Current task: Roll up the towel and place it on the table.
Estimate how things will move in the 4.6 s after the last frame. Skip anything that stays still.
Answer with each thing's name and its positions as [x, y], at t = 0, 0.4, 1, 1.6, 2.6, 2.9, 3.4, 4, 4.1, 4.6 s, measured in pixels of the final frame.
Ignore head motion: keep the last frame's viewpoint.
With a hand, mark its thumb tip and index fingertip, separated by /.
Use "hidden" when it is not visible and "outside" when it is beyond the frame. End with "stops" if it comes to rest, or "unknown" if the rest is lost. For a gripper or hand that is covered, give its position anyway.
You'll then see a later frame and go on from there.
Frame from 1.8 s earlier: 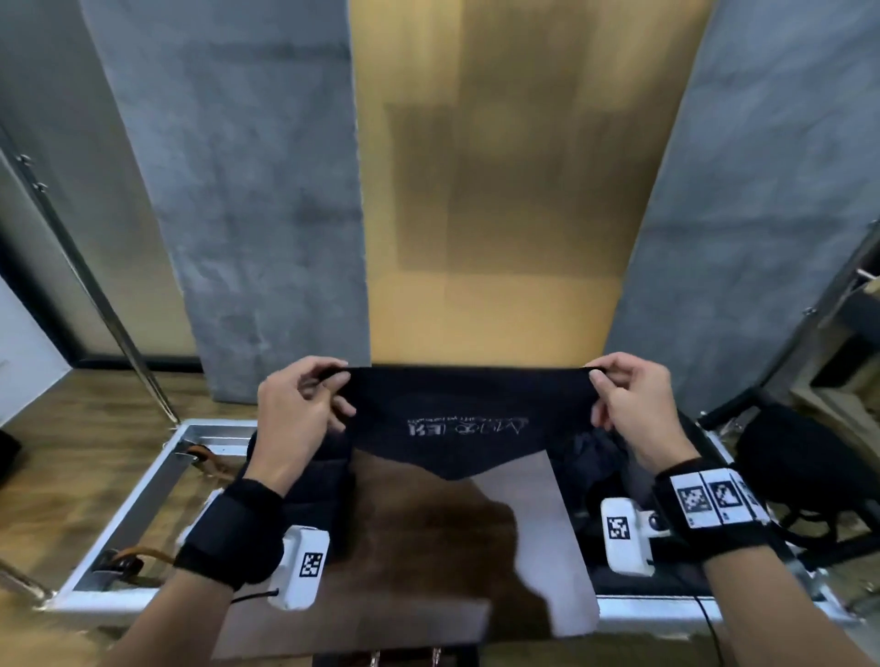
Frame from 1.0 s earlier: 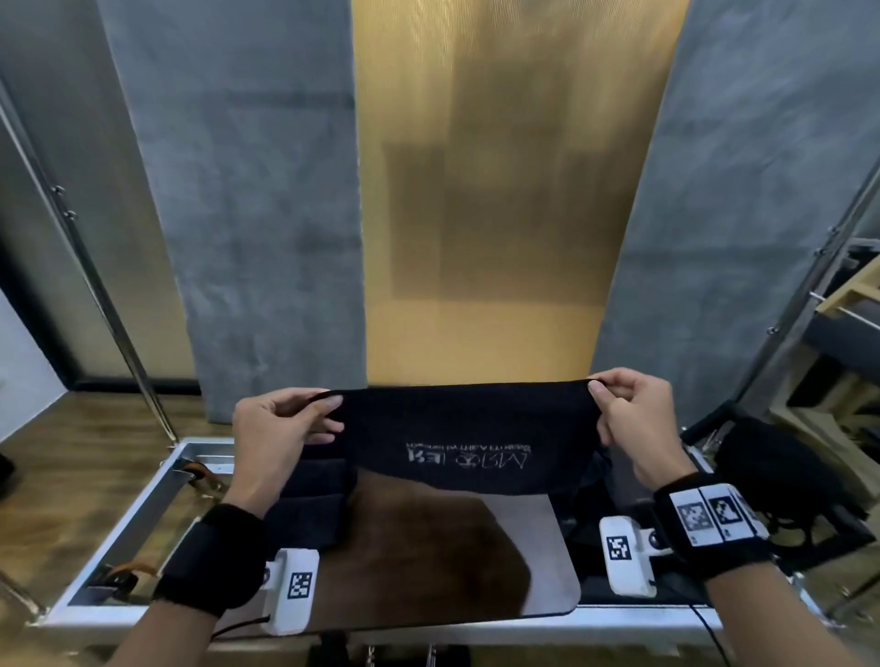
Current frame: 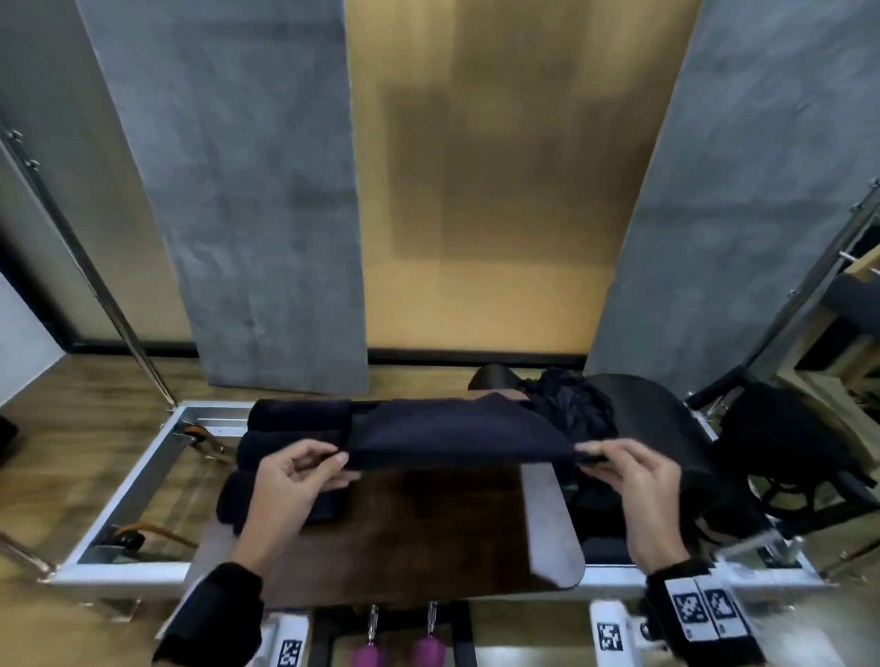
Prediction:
dark navy towel with logo: [461, 433] [457, 521] [466, 527] [466, 525] [464, 515] [466, 517] [467, 511] [470, 509] [467, 510] [460, 505]
left hand: [341, 470]/[342, 470] [381, 531]/[360, 559] [454, 515]/[447, 441] [454, 519]/[446, 441] [402, 432]/[391, 436] [393, 424]/[391, 441] [384, 405]/[369, 403] [437, 506]/[421, 490] [438, 515]/[416, 484] [449, 594]/[424, 526]
right hand: [597, 459]/[582, 463] [560, 533]/[556, 553] [524, 458]/[512, 446] [519, 425]/[532, 442] [494, 438]/[498, 458] [494, 439]/[499, 458] [497, 438]/[500, 457] [527, 500]/[526, 498] [520, 516]/[516, 504] [502, 614]/[505, 537]

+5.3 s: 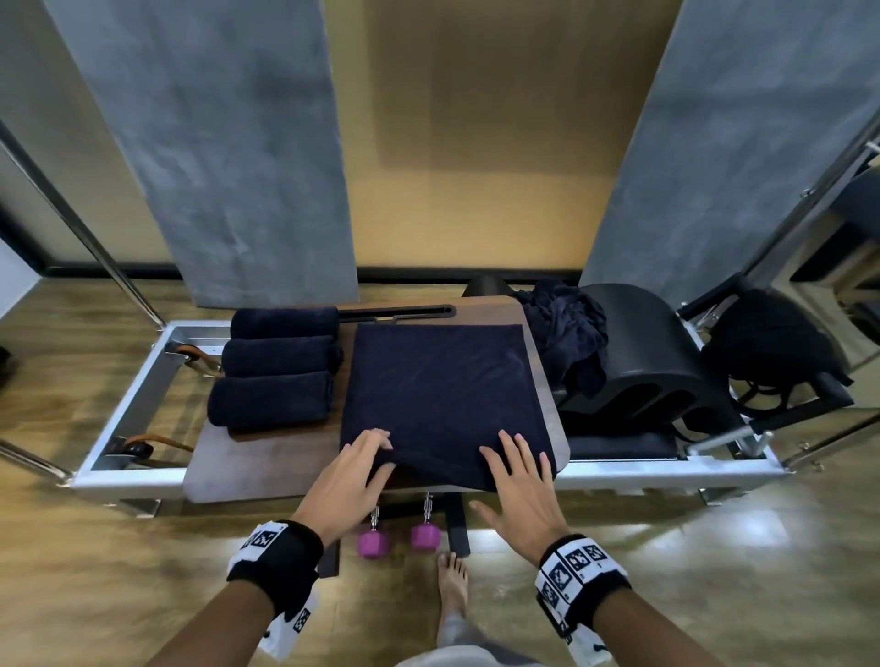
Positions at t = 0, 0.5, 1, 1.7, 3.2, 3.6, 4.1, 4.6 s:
dark navy towel with logo: [443, 402] [446, 388] [446, 369] [451, 359] [448, 387] stops
left hand: [390, 463]/[391, 453] [379, 408]/[390, 412] [363, 350]/[378, 338] [445, 346]/[444, 349] [403, 445]/[410, 453] [423, 469]/[414, 458] [402, 431]/[396, 453] [447, 455]/[433, 445]
right hand: [474, 498]/[483, 447] [486, 467]/[493, 435] [523, 366]/[519, 354] [508, 336]/[500, 332] [463, 479]/[461, 439] [480, 449]/[469, 447] [478, 437]/[483, 441] [489, 432]/[485, 438]

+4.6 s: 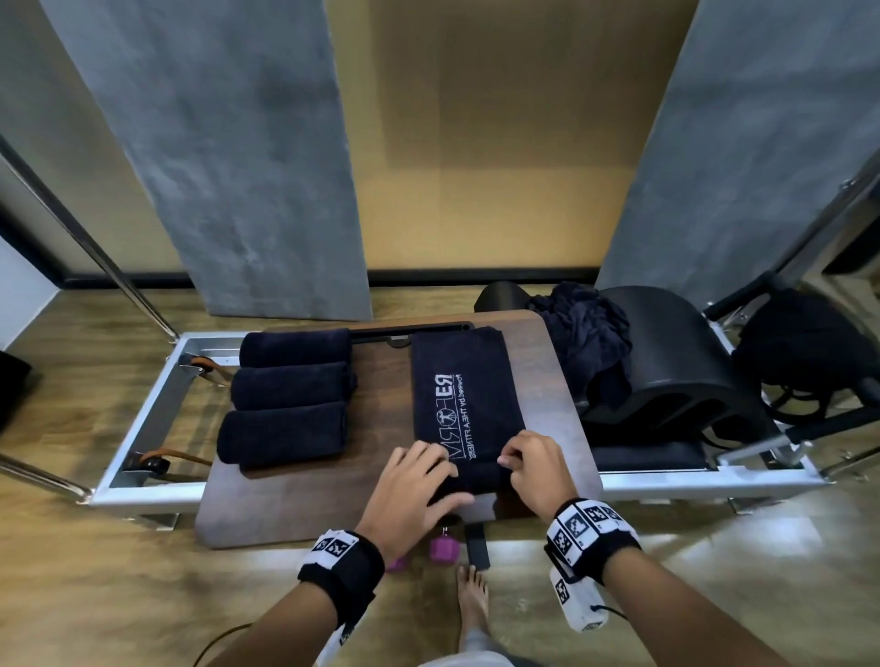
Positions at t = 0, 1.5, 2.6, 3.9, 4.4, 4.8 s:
dark navy towel with logo: [465, 410] [469, 401] [482, 367] [430, 449] [262, 486] [251, 483]
left hand: [468, 491]/[452, 479] [439, 417]/[451, 413] [447, 368]/[443, 355] [387, 419]/[379, 428] [222, 449]/[214, 465] [224, 465]/[213, 467]
right hand: [511, 461]/[507, 468] [497, 434]/[485, 427] [504, 377]/[505, 363] [474, 430]/[472, 429] [317, 465]/[358, 434] [312, 455]/[336, 466]

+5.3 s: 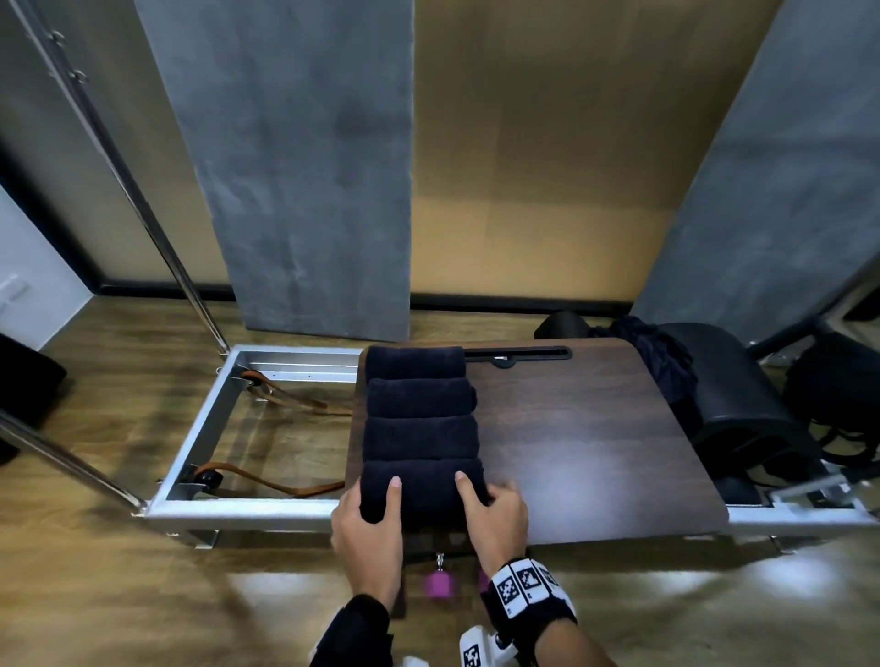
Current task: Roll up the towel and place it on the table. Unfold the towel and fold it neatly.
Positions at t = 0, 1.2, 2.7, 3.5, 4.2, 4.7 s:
dark navy towel with logo: [424, 490] [397, 486] stops
dark navy towel with logo: hidden hidden [669, 360] [820, 356] outside [875, 650]
left hand: [394, 480]/[379, 478] [633, 472]/[617, 492] [689, 383]/[675, 376] [786, 373]/[776, 378] outside [822, 662]/[788, 632]
right hand: [462, 472]/[474, 488] [639, 486]/[633, 485] [738, 368]/[732, 372] [865, 326]/[855, 336] outside outside

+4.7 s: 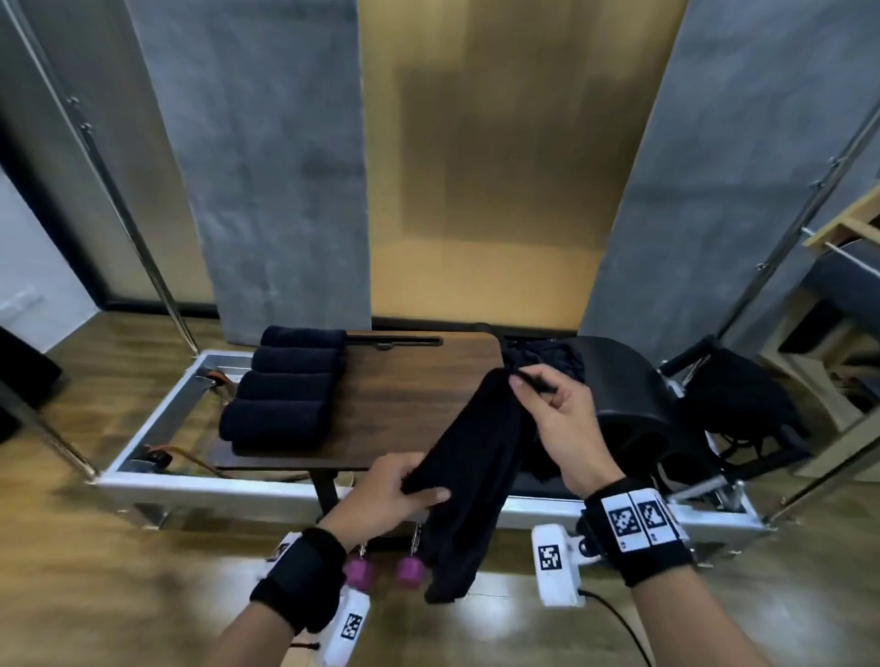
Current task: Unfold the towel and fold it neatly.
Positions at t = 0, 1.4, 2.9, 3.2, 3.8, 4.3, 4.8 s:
dark navy towel with logo: [474, 474] [414, 410] [425, 408] [425, 412] [427, 391] [428, 403] [428, 400]
left hand: [453, 490]/[451, 482] [335, 320]/[333, 325] [369, 431]/[367, 437] [358, 452]/[356, 454] [403, 344]/[402, 345] [390, 404]/[381, 401] [367, 390]/[364, 392]
right hand: [513, 380]/[504, 385] [509, 328]/[508, 337] [488, 437]/[490, 435] [504, 460]/[510, 456] [456, 350]/[457, 355] [475, 398]/[482, 394] [488, 391]/[493, 395]

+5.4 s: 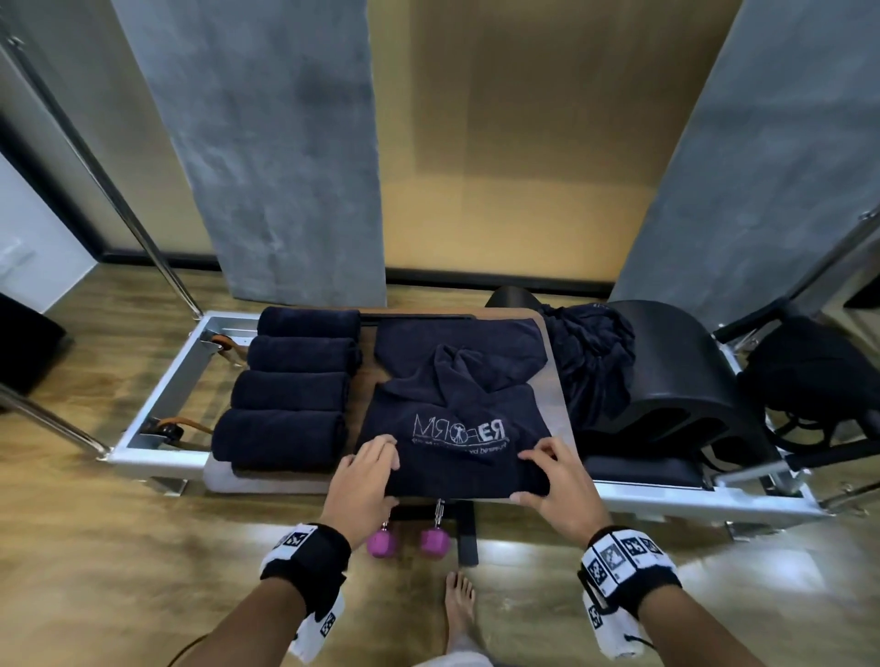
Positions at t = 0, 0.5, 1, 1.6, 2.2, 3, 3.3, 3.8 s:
dark navy towel with logo: [458, 408] [464, 397] [467, 362] [463, 371] [463, 342] [482, 312] [475, 304] [467, 315]
left hand: [400, 505]/[397, 473] [388, 422]/[397, 423] [375, 318]/[378, 318] [387, 320]/[391, 322] [363, 296]/[379, 290] [326, 235]/[336, 234] [315, 255]/[327, 252] [306, 267]/[313, 267]
right hand: [512, 497]/[519, 457] [557, 463]/[543, 455] [561, 317]/[557, 315] [530, 325]/[526, 320] [557, 290]/[548, 284] [651, 225]/[645, 233] [655, 246]/[653, 250] [648, 256]/[644, 263]

